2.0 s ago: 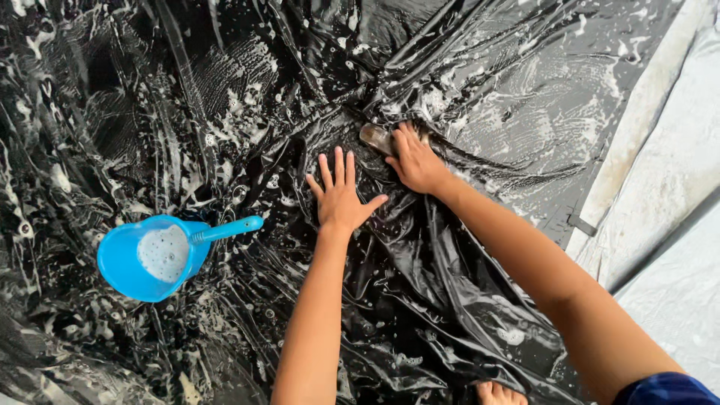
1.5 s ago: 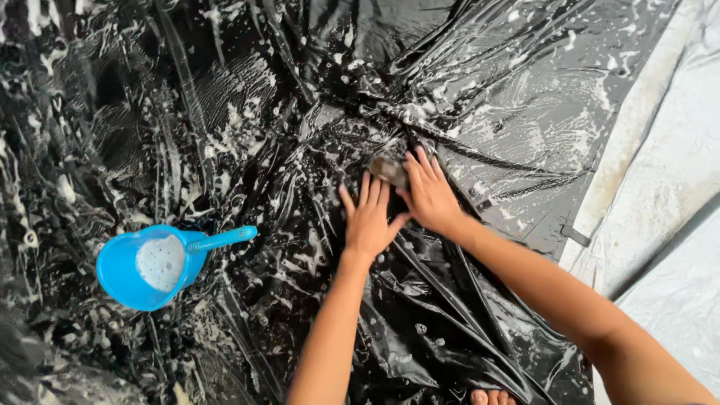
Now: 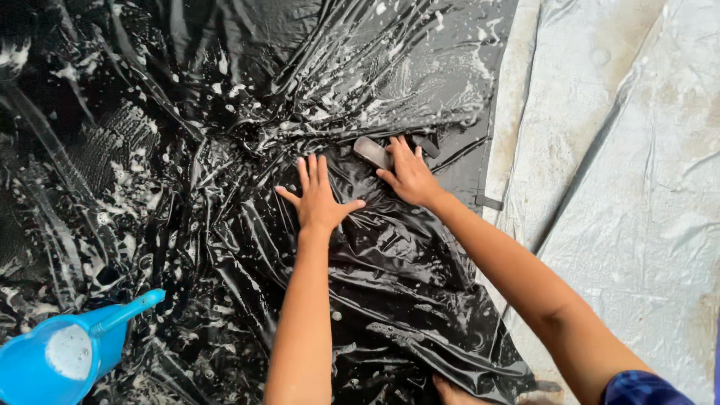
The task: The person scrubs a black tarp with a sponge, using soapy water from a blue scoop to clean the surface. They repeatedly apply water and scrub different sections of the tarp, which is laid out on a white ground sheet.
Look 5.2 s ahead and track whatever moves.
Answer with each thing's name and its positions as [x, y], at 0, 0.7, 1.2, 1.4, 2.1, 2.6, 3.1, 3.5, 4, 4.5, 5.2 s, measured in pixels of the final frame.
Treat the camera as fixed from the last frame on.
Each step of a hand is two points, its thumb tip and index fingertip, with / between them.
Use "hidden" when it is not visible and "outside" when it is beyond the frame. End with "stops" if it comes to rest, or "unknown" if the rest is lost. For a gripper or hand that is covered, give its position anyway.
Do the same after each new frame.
small scrub brush: [376, 154] [402, 161] [402, 128] [357, 199] [315, 200] [298, 171] [298, 179] [343, 177] [326, 159] [367, 138] [405, 133]
left hand: [363, 205]/[322, 158] [402, 239]/[398, 205] [397, 243]/[394, 207] [360, 235]/[337, 204] [331, 257]/[294, 224] [331, 266]/[296, 229] [326, 275]/[273, 243] [337, 242]/[312, 212] [335, 212]/[306, 177] [386, 253]/[375, 208] [369, 244]/[357, 211]
right hand: [377, 172]/[391, 139] [409, 175]/[400, 164] [410, 146]/[400, 132] [372, 208]/[355, 204] [329, 208]/[309, 202] [310, 184]/[290, 174] [313, 196]/[290, 183] [355, 198]/[338, 179] [338, 177]/[322, 162] [377, 155]/[368, 136] [407, 155]/[405, 135]

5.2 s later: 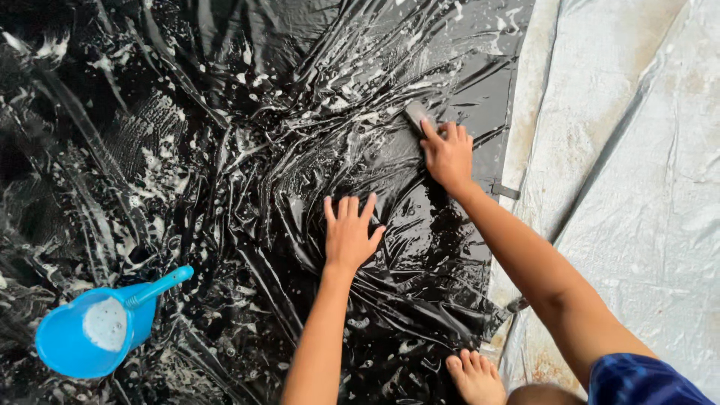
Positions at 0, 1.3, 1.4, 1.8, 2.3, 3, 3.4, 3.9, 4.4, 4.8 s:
small scrub brush: [421, 120] [470, 79] [432, 123] [466, 117] [489, 104] [495, 145] [487, 165] [468, 116] [452, 120] [388, 126]
left hand: [385, 228]/[373, 197] [422, 202]/[407, 160] [421, 203]/[410, 158] [464, 184]/[459, 146] [467, 182]/[462, 146] [477, 230]/[485, 205] [469, 225]/[467, 195] [440, 155]/[435, 130] [398, 153]/[390, 161] [408, 181]/[397, 159]
right hand: [422, 142]/[421, 122] [463, 103]/[465, 81] [434, 146]/[428, 128] [468, 141]/[465, 120] [491, 125]/[487, 104] [491, 166]/[492, 147] [481, 187]/[486, 167] [460, 139]/[468, 117] [449, 139]/[458, 115] [398, 145]/[389, 130]

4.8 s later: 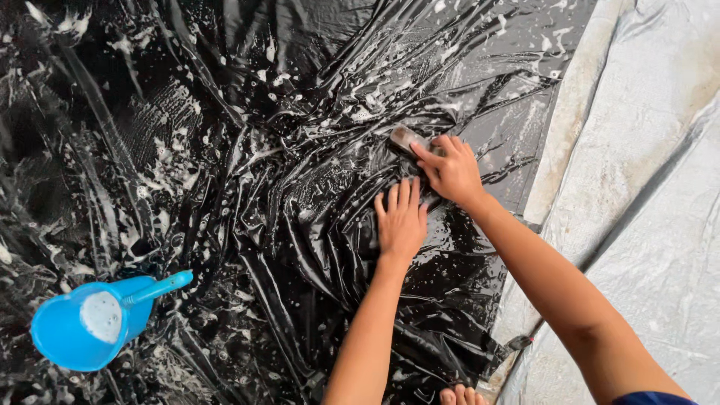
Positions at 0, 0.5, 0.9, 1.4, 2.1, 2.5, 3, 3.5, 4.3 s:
small scrub brush: [411, 143] [418, 132] [433, 108] [450, 120] [527, 193] [454, 175] [516, 173] [530, 184] [435, 180]
left hand: [425, 204]/[416, 179] [419, 205]/[415, 179] [419, 206]/[416, 180] [417, 206]/[415, 176] [408, 231]/[405, 219] [407, 224]/[407, 223] [402, 234]/[397, 230] [413, 253]/[413, 228] [404, 275]/[392, 242]
right hand: [420, 163]/[412, 147] [427, 154]/[419, 136] [438, 130]/[433, 113] [451, 150]/[446, 130] [523, 214]/[527, 191] [440, 188]/[441, 178] [516, 192]/[521, 171] [522, 199]/[535, 180] [442, 198]/[435, 180]

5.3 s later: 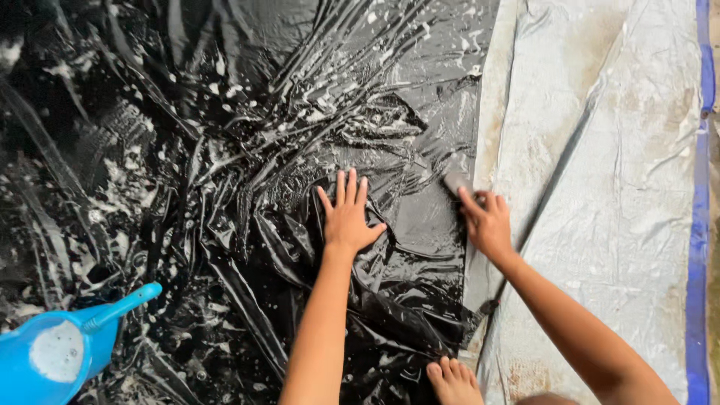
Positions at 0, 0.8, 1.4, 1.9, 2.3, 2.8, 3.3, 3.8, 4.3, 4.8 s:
small scrub brush: [459, 185] [396, 183] [412, 259] [400, 271] [413, 258] [379, 223] [379, 223] [379, 223] [377, 225] [361, 203]
black tarp: [236, 197] [236, 197] [236, 197] [236, 197] [236, 197] [242, 256] [223, 255] [217, 254] stops
left hand: [387, 228]/[365, 179] [388, 295]/[376, 266] [388, 276]/[384, 247] [372, 303]/[366, 266] [369, 308]/[365, 268] [377, 354]/[362, 341] outside/[312, 391] [329, 386]/[324, 334] [392, 313]/[377, 278] [374, 326]/[348, 283]
right hand: [462, 210]/[459, 191] [400, 205]/[391, 186] [420, 274]/[406, 255] [414, 293]/[397, 269] [426, 274]/[409, 254] [393, 347]/[388, 336] [410, 384]/[400, 362] [369, 323]/[356, 301] [383, 242]/[372, 223] [369, 219]/[356, 204]

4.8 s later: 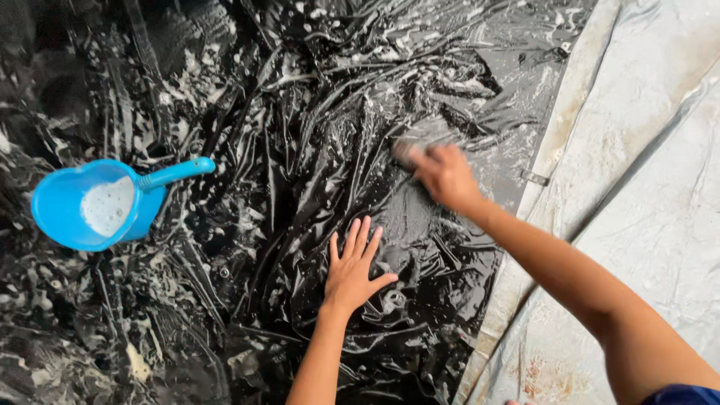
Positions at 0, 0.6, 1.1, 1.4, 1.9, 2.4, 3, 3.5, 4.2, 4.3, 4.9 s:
small scrub brush: [412, 155] [388, 113] [340, 182] [339, 164] [308, 194] [290, 141] [263, 219] [225, 220] [140, 185] stops
left hand: [398, 278]/[381, 229] [426, 275]/[417, 230] [407, 248]/[393, 216] [343, 235]/[325, 212] [337, 260]/[298, 221] [355, 258]/[338, 223] [231, 284]/[197, 265] [190, 299]/[151, 249] [203, 278]/[163, 246] [198, 271]/[155, 237] [178, 282]/[145, 242]
right hand: [416, 174]/[407, 153] [394, 134]/[386, 114] [353, 193]/[336, 181] [350, 181]/[334, 164] [324, 203]/[308, 195] [298, 165]/[282, 146] [283, 226]/[258, 218] [236, 232]/[216, 218] [159, 193]/[148, 186] [155, 194]/[143, 189] [150, 194]/[141, 188]

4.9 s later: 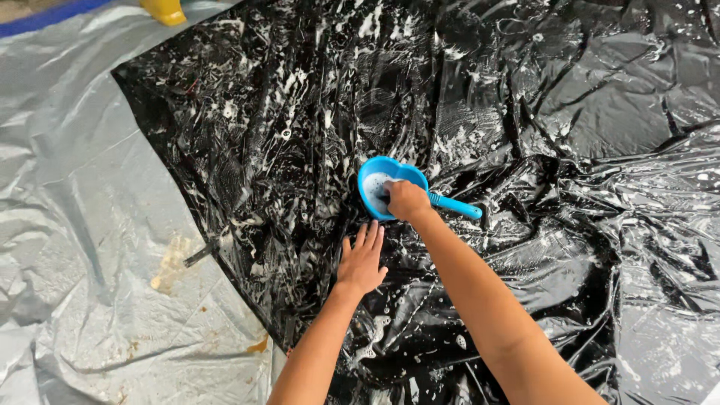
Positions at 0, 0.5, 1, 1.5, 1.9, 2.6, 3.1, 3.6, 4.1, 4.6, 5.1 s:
small scrub brush: [388, 191] [402, 182] [404, 290] [387, 262] [351, 310] [336, 319] [368, 309] [375, 308] [312, 267] [303, 325] [312, 299]
left hand: [386, 269]/[382, 229] [403, 294]/[395, 253] [377, 320]/[375, 262] [331, 318]/[345, 249] [333, 266]/[341, 245] [326, 271]/[341, 248] [324, 287]/[317, 272] [306, 279]/[306, 257] [289, 242]/[301, 254] [293, 251]/[299, 264] [307, 267]/[315, 259]
right hand: [395, 201]/[386, 194] [405, 204]/[407, 182] [416, 296]/[405, 292] [395, 278]/[387, 262] [366, 313]/[353, 310] [341, 337]/[332, 328] [386, 320]/[373, 303] [389, 315]/[375, 300] [322, 275]/[308, 262] [309, 335]/[292, 324] [322, 309]/[309, 302]

